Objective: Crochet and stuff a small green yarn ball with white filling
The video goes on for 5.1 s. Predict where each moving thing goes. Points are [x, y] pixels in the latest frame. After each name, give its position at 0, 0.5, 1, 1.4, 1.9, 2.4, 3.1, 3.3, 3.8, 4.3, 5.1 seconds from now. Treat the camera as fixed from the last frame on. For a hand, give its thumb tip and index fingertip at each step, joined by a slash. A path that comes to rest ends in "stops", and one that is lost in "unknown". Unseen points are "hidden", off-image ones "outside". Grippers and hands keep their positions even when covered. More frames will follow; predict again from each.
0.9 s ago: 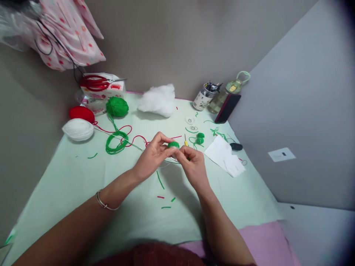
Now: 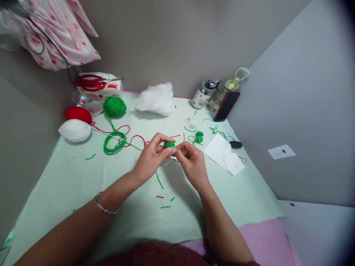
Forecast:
left hand: [175, 148]/[173, 144] [172, 149]/[171, 145] [173, 150]/[169, 147] [170, 145]/[166, 145] [174, 146]/[169, 148] [171, 149]/[166, 147] [165, 150]/[169, 145] [165, 153]/[172, 150] [168, 151]/[171, 140] [172, 145]/[174, 138] [171, 146]/[172, 139]
right hand: [174, 149]/[179, 156] [172, 150]/[177, 157] [175, 153]/[175, 159] [175, 152]/[176, 150] [174, 150]/[178, 157] [171, 155]/[170, 164] [171, 147]/[174, 151] [168, 150]/[169, 159] [170, 144]/[170, 159] [173, 142]/[168, 157] [168, 147]/[168, 161]

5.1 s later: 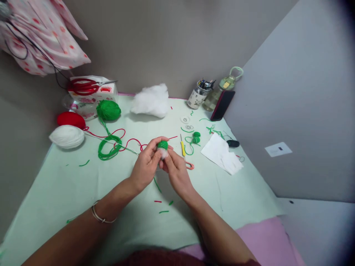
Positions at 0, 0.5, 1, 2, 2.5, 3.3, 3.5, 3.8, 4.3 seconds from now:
small green crochet ball with white filling: [163, 148] [163, 147] [161, 145] [164, 146] [166, 146] [147, 137] [149, 139] [153, 142] [152, 140]
yellow-handled crochet hook: [183, 149] [183, 149] [183, 149] [183, 149] [183, 149] [183, 149] [181, 144] [185, 141] [166, 155]
left hand: [166, 149]/[168, 142] [165, 148]/[169, 141] [165, 146]/[165, 141] [168, 148]/[167, 141] [172, 150]/[169, 141] [153, 139]/[151, 133] [153, 140]/[152, 136] [158, 144]/[157, 140] [158, 143]/[156, 137]
right hand: [163, 151]/[163, 165] [163, 154]/[169, 164] [161, 155]/[166, 169] [166, 150]/[166, 163] [169, 148]/[170, 162] [168, 148]/[165, 153] [181, 145]/[182, 143] [186, 145]/[184, 143] [165, 155]/[156, 154]

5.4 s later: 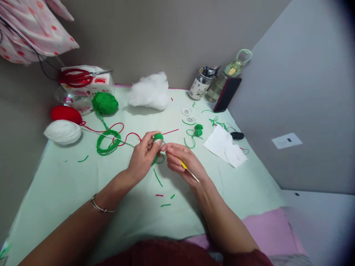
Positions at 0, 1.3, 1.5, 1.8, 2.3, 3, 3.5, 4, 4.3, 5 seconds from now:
small green crochet ball with white filling: [159, 139] [154, 135] [152, 135] [156, 141] [160, 144] [157, 141] [161, 142] [155, 133] [148, 127] [160, 139]
yellow-handled crochet hook: [184, 166] [173, 160] [173, 160] [180, 165] [182, 171] [185, 163] [167, 163] [173, 186] [179, 143] [183, 144]
left hand: [162, 141]/[162, 137] [155, 139]/[158, 134] [152, 141]/[155, 133] [154, 146]/[160, 140] [158, 149]/[163, 144] [154, 145]/[161, 140] [161, 144]/[165, 143] [154, 136]/[159, 131] [149, 128]/[154, 123] [161, 138]/[164, 131]
right hand: [167, 147]/[163, 152] [166, 154]/[158, 157] [165, 154]/[155, 154] [168, 159]/[157, 159] [170, 164]/[157, 167] [169, 153]/[161, 155] [160, 159]/[157, 164] [157, 184]/[143, 195] [175, 147]/[172, 143] [182, 139]/[182, 151]

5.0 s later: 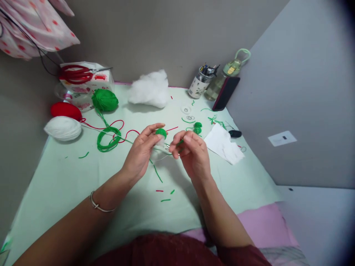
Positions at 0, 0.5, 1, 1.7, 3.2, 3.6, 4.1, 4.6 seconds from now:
small green crochet ball with white filling: [161, 135] [168, 137] [162, 141] [165, 141] [164, 139] [160, 143] stops
left hand: [162, 135]/[165, 127] [170, 140]/[169, 131] [167, 142]/[161, 139] [170, 144]/[161, 140] [169, 142]/[164, 136] [165, 143]/[161, 139] [170, 144]/[168, 140] [166, 145]/[164, 142]
right hand: [183, 135]/[183, 147] [169, 139]/[173, 151] [169, 146]/[170, 155] [171, 148]/[170, 156] [168, 141]/[170, 150] [163, 150]/[166, 155] [168, 142]/[172, 151] [163, 151]/[167, 155]

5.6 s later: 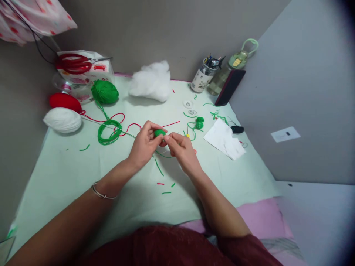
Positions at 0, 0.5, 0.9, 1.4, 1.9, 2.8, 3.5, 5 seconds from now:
small green crochet ball with white filling: [160, 134] [163, 134] [159, 135] [149, 123] [154, 126] [160, 128] [159, 129] [163, 133]
yellow-handled crochet hook: [187, 135] [187, 135] [187, 135] [188, 138] [181, 144] [186, 152] [184, 156] [174, 157]
left hand: [166, 136]/[160, 132] [169, 136]/[166, 130] [164, 135]/[158, 130] [152, 126]/[150, 115] [158, 130]/[155, 122] [163, 132]/[161, 124] [164, 134]/[158, 127] [166, 135]/[167, 129]
right hand: [163, 137]/[165, 148] [166, 135]/[169, 147] [158, 144]/[159, 152] [188, 137]/[189, 131] [179, 137]/[176, 142] [170, 138]/[164, 144] [166, 139]/[167, 144] [164, 143]/[163, 153]

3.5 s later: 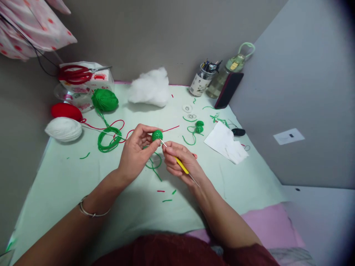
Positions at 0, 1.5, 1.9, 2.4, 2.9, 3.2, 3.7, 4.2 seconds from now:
small green crochet ball with white filling: [157, 136] [162, 140] [155, 136] [161, 138] [159, 143] [158, 142] [157, 142] [154, 140]
yellow-handled crochet hook: [181, 165] [172, 166] [179, 170] [183, 164] [171, 171] [181, 166] [178, 167] [179, 149]
left hand: [162, 141]/[156, 134] [164, 143]/[165, 136] [158, 135]/[155, 131] [166, 142]/[160, 135] [163, 144]/[160, 142] [160, 144]/[164, 142] [156, 142]/[167, 141] [159, 136]/[157, 136]
right hand: [165, 147]/[165, 151] [162, 151]/[161, 161] [162, 153]/[161, 167] [167, 146]/[167, 155] [164, 154]/[163, 165] [164, 148]/[164, 159] [163, 149]/[162, 161] [168, 146]/[165, 148]

